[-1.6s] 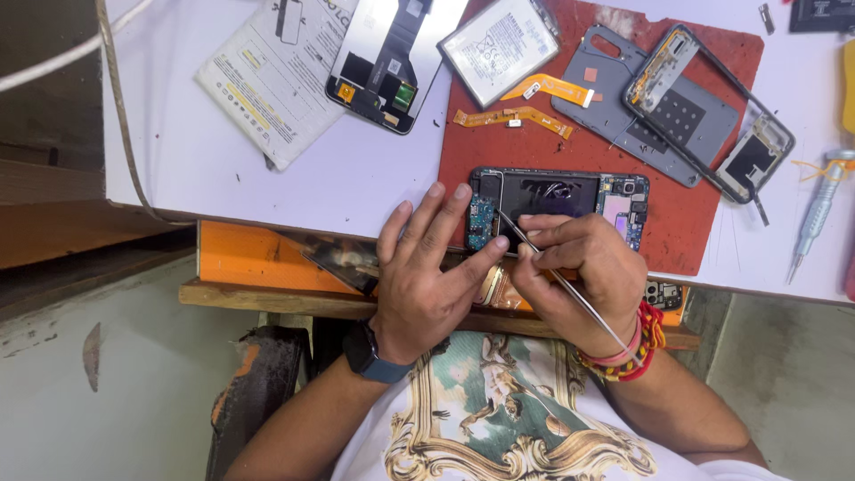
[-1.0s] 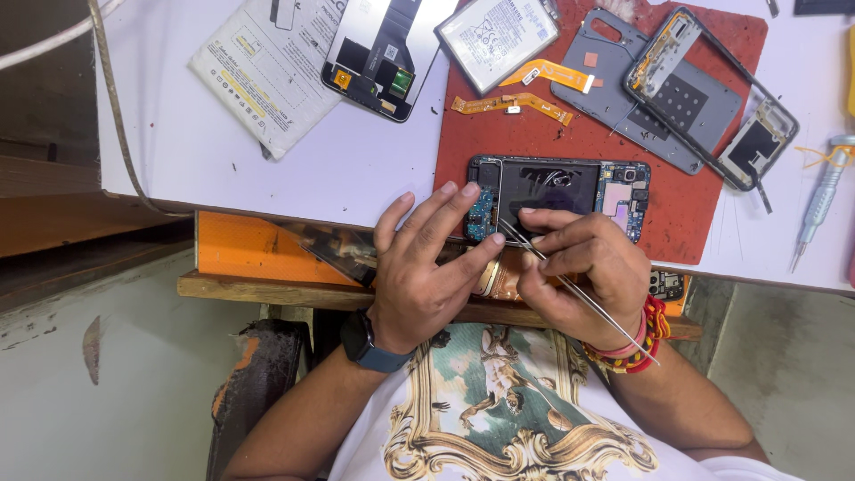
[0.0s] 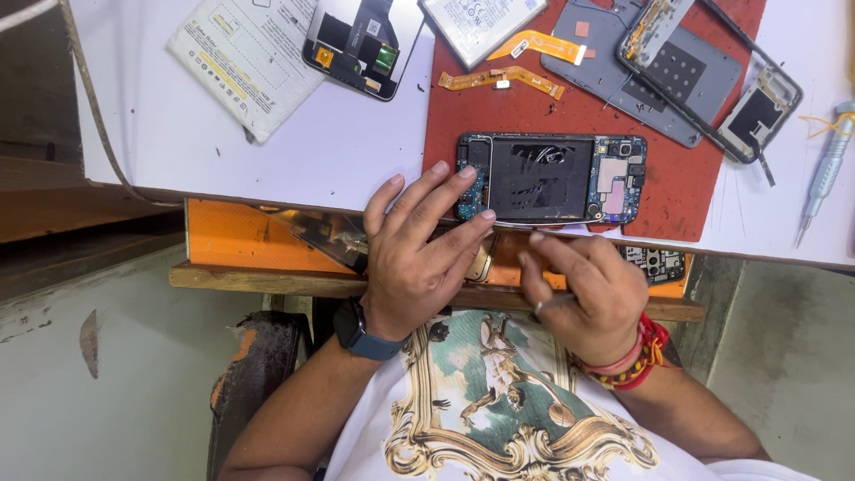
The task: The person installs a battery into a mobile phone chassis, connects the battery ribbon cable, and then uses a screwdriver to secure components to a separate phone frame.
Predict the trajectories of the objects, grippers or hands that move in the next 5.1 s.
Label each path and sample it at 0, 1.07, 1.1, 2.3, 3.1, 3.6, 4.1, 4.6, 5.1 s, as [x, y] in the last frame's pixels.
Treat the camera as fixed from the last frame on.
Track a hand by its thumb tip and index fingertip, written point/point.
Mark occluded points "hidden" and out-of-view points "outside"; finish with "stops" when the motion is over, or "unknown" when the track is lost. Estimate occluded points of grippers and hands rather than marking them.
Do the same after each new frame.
metal tweezers: [548, 303] [677, 313] [681, 316] [590, 296] [576, 305] [604, 291] [639, 287] [648, 278] [666, 274]
left hand: [477, 237]/[490, 215] [495, 230]/[489, 215] [495, 230]/[489, 215] [496, 230]/[491, 220] stops
right hand: [528, 255]/[538, 237] [684, 299]/[611, 270] [699, 309]/[616, 274] [539, 263]/[574, 275] [547, 276]/[523, 220] [584, 273]/[568, 218] [613, 267]/[596, 220] [619, 254]/[615, 203] [636, 256]/[628, 209]

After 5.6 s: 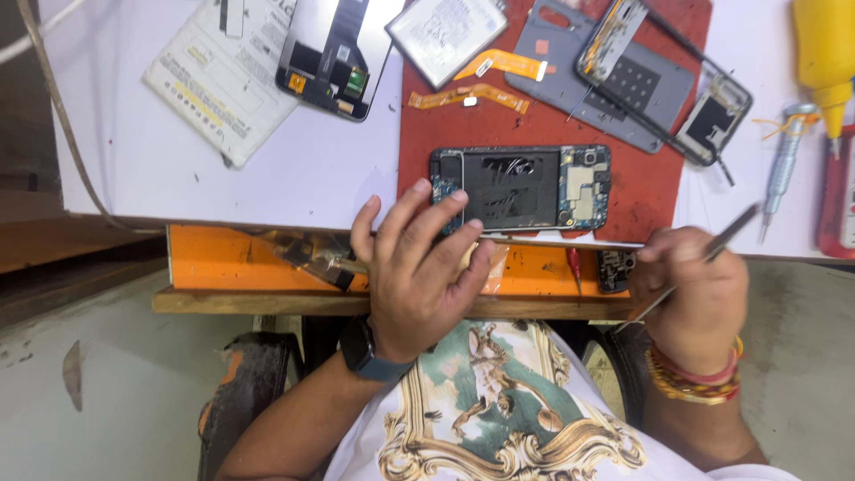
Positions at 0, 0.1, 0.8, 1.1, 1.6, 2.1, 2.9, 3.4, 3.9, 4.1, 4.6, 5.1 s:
metal tweezers: [691, 267] [661, 265] [613, 252] [616, 245] [616, 245] [653, 256] [613, 239] [675, 263] [600, 258] [599, 252] [604, 249] [621, 275]
left hand: [490, 246]/[479, 229] [512, 259]/[498, 230] [566, 268]/[573, 193] [566, 266]/[572, 192] [565, 258]/[569, 190] [566, 257]/[574, 190] [554, 234]/[568, 186] [547, 235]/[565, 190] [550, 233]/[568, 188] [547, 237]/[567, 189] [543, 241]/[570, 186] [542, 244]/[568, 190]
right hand: [689, 245]/[650, 262] [620, 247]/[621, 227] [589, 243]/[612, 196] [590, 239]/[616, 191] [592, 239]/[617, 186] [626, 242]/[621, 192] [588, 241]/[613, 198] [726, 228]/[658, 269] [567, 234]/[585, 256] [569, 230]/[581, 248] [574, 231]/[584, 253] [578, 258]/[590, 231]

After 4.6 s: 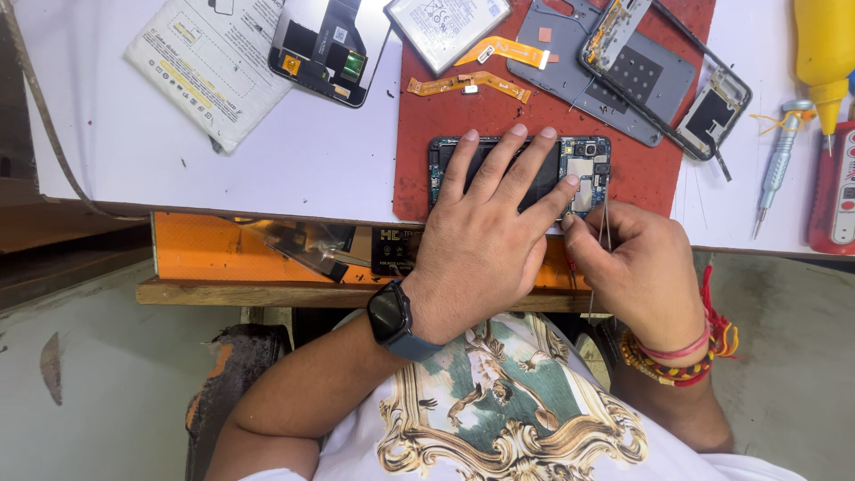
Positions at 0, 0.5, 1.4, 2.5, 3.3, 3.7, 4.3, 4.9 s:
metal tweezers: [603, 243] [619, 270] [622, 280] [630, 283] [663, 178] [660, 174] [580, 210] [584, 205]
left hand: [543, 234]/[571, 179] [541, 238]/[569, 183] [462, 223]/[475, 189] [453, 230]/[449, 202] [454, 227]/[443, 185] [452, 226]/[445, 191] [452, 224]/[446, 189] [444, 226]/[465, 193]
right hand: [573, 224]/[582, 248] [576, 252]/[589, 225] [578, 254]/[586, 217] [617, 249]/[597, 264] [621, 188]/[637, 153] [615, 182]/[632, 144] [546, 224]/[554, 187] [547, 218]/[557, 180]

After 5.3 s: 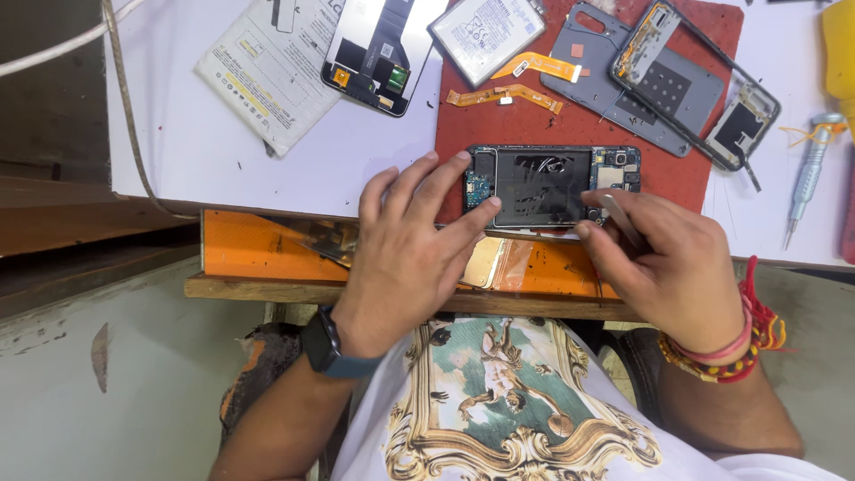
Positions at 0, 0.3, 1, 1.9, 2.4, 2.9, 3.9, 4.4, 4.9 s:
metal tweezers: [623, 223] [662, 304] [656, 271] [588, 273] [583, 268] stops
right hand: [586, 234]/[594, 200] [738, 235]/[644, 270] [633, 268]/[659, 262] [539, 245]/[561, 236] [533, 246]/[552, 233] stops

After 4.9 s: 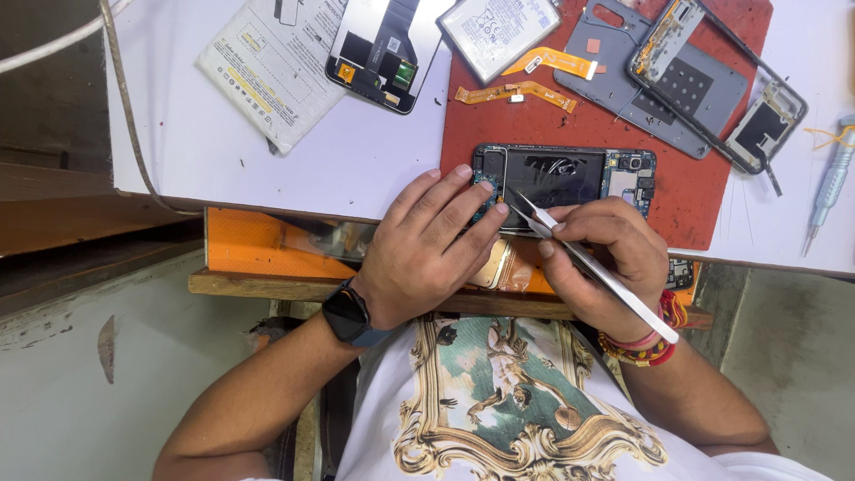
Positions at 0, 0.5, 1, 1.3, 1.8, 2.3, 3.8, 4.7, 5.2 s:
metal tweezers: [593, 266] [589, 261] [591, 262] [586, 269] [581, 269] [619, 285] [773, 246] [836, 204] [792, 214]
right hand: [546, 242]/[563, 232] [536, 238]/[560, 228] [536, 236]/[560, 226] [535, 239]/[549, 229] [532, 238]/[543, 226] [572, 239]/[597, 238] [755, 198]/[773, 207] [804, 189]/[778, 155] [737, 148]/[710, 142]

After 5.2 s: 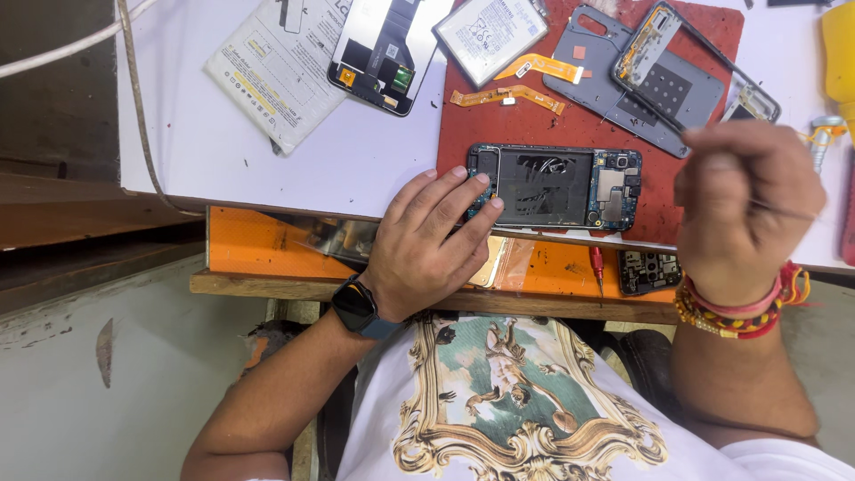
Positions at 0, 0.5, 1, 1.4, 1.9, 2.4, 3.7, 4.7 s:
metal tweezers: [768, 207] [573, 111] [532, 100] [567, 191] [537, 227] [539, 224] [536, 244] [533, 235]
small white and gold connector piece: [508, 100] [508, 100] [502, 131] [497, 155] [491, 185] stops
left hand: [482, 234]/[495, 202] [479, 233]/[496, 201] [476, 228]/[487, 189] [473, 221]/[478, 186] [472, 226]/[481, 198] [469, 221]/[475, 185] [482, 222]/[481, 188] [489, 223]/[476, 180]
right hand: [715, 147]/[691, 141] [545, 113]/[554, 100] [521, 109]/[533, 93] [536, 192]/[536, 174] [536, 211]/[506, 188] [540, 209]/[511, 184] [540, 212]/[503, 188] [534, 210]/[504, 186]

